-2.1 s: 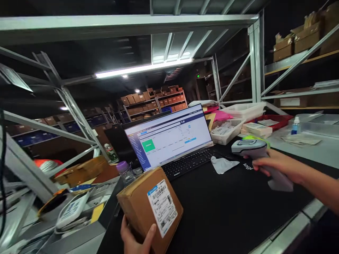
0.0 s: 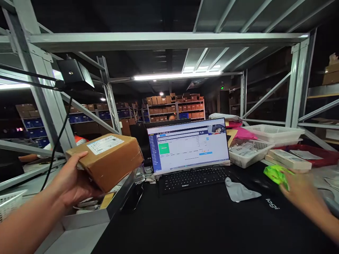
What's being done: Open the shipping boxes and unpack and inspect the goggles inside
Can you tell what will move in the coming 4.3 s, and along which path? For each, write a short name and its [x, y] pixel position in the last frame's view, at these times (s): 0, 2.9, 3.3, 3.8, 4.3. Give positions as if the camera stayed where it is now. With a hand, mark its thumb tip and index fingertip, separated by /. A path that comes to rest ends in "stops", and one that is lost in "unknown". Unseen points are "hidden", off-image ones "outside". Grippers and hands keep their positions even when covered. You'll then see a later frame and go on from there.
brown cardboard box with shipping label: [109, 161] [166, 243] [161, 233] [163, 238] [162, 236]
black utility knife: hidden [200, 199] [219, 204] [208, 247] [207, 228]
left hand: [90, 150]/[105, 160] outside [187, 245]/[185, 228] outside/[177, 244] outside/[179, 240]
right hand: [275, 182]/[272, 175] [200, 207]/[194, 202] [223, 207]/[214, 202] [221, 238]/[208, 231] [222, 224]/[208, 218]

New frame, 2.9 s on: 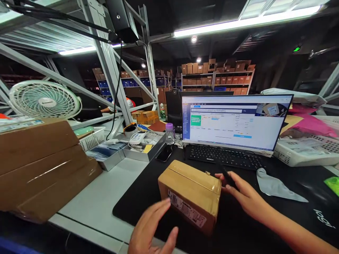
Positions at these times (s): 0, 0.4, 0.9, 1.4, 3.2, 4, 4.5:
brown cardboard box with shipping label: [191, 195] [186, 186] [188, 190] [187, 188] [185, 192] [187, 194] [188, 189]
black utility knife: [227, 176] [250, 189] [228, 215] [229, 201] [191, 174] [171, 167] hidden
left hand: [175, 230]/[173, 208] [208, 204]/[209, 193] [204, 214]/[200, 200] [201, 209]/[202, 199] [181, 199]/[172, 186] [178, 190]/[168, 185] [186, 201]/[176, 176]
right hand: [226, 183]/[219, 176] [255, 194]/[244, 185] [244, 216]/[231, 204] [247, 205]/[233, 195] [208, 174]/[199, 178] [184, 172]/[179, 173] unknown

